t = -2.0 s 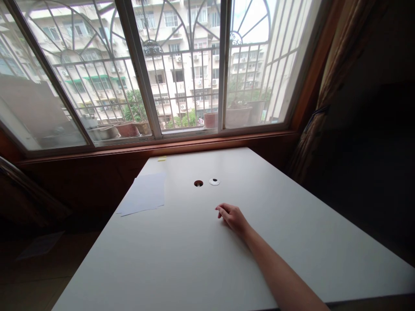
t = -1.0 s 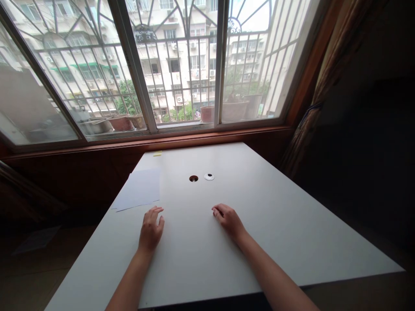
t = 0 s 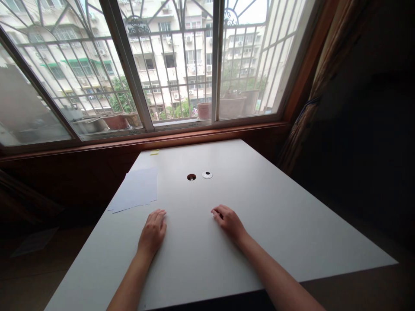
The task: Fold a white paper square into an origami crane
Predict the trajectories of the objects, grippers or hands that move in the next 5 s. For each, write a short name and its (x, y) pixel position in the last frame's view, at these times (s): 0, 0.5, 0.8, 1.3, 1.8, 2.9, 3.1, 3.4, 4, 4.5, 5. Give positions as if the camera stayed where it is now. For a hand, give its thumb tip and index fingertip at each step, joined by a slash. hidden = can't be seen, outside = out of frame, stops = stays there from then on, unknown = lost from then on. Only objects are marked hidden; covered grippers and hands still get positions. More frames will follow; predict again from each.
white paper sheet: (137, 189) (137, 189) (137, 189) (137, 187) (138, 187) (202, 208) stops
white paper sheet: hidden hidden hidden hidden hidden (135, 186) (135, 186) (136, 186) (145, 186) stops
left hand: (164, 221)/(168, 213) (163, 221)/(167, 214) (154, 206)/(155, 200) (155, 199)/(154, 196) (153, 198)/(154, 198) (154, 199)/(145, 191) (150, 200)/(142, 191) (144, 200)/(143, 191) (140, 189)/(141, 193) (158, 200)/(157, 195) (163, 199)/(159, 191)
right hand: (215, 212)/(212, 215) (215, 214)/(212, 216) (214, 207)/(212, 209) (214, 202)/(211, 204) stops

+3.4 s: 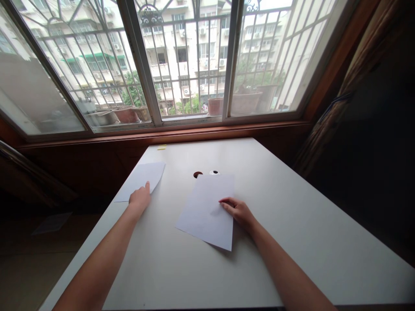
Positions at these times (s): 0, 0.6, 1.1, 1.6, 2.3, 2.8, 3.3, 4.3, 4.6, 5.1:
white paper sheet: (141, 180) (150, 181) (152, 182) (151, 182) (150, 181) (149, 182) stops
left hand: (148, 194)/(147, 186) (145, 184)/(145, 188) (163, 196)/(162, 191) (168, 195)/(164, 186) (166, 192)/(160, 190) (164, 192)/(162, 193) (166, 191)/(158, 187) (163, 193)/(156, 190) (161, 193)/(160, 187) (159, 193)/(161, 184)
right hand: (223, 205)/(220, 204) (223, 205)/(221, 204) (223, 205)/(220, 205) (223, 205)/(220, 205) (224, 205)/(221, 201) (226, 204)/(223, 195) (233, 201)/(231, 193) stops

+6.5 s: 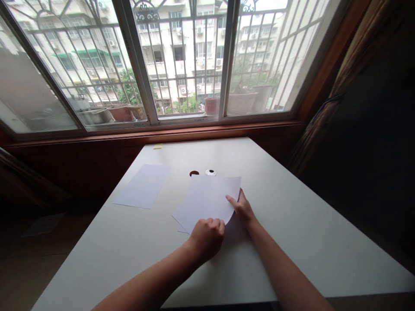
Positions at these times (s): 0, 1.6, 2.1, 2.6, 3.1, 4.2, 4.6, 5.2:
white paper sheet: (184, 227) (205, 221) (207, 222) (209, 221) (201, 211) (194, 217) (204, 229) (210, 238)
white paper sheet: (207, 203) hidden (273, 191) (258, 198) (236, 216) (226, 214) (238, 217) (220, 211)
left hand: (219, 230)/(221, 230) (184, 212)/(190, 207) (191, 217)/(197, 204) (192, 217)/(198, 204) (196, 211)/(197, 198) (187, 209)/(190, 196) (185, 212)/(190, 200) (186, 212)/(190, 197)

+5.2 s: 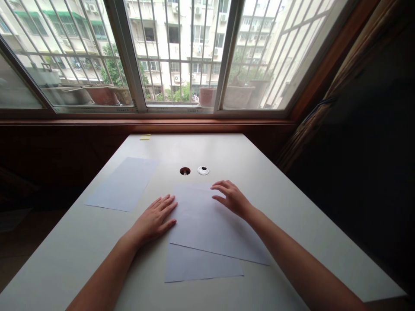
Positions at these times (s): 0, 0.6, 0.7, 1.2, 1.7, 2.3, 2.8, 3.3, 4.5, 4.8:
white paper sheet: (202, 256) (201, 254) (200, 255) (199, 262) (195, 265) stops
white paper sheet: (214, 220) (217, 220) (217, 219) (210, 218) (204, 218) stops
left hand: (174, 222)/(179, 203) (173, 219)/(176, 199) (173, 220)/(177, 200) (169, 232)/(174, 207) (161, 228)/(168, 208) stops
right hand: (214, 198)/(210, 191) (251, 234)/(243, 216) (250, 232)/(242, 214) unknown

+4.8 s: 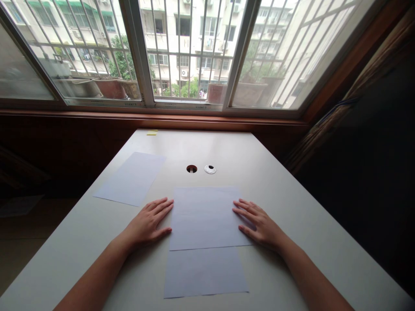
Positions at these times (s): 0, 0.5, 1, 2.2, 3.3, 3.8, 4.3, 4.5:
white paper sheet: (206, 263) (209, 265) (217, 265) stops
right hand: (241, 227)/(233, 210) (243, 228)/(235, 211) (243, 228)/(235, 212) (242, 227)/(234, 210) (191, 212)/(186, 197) unknown

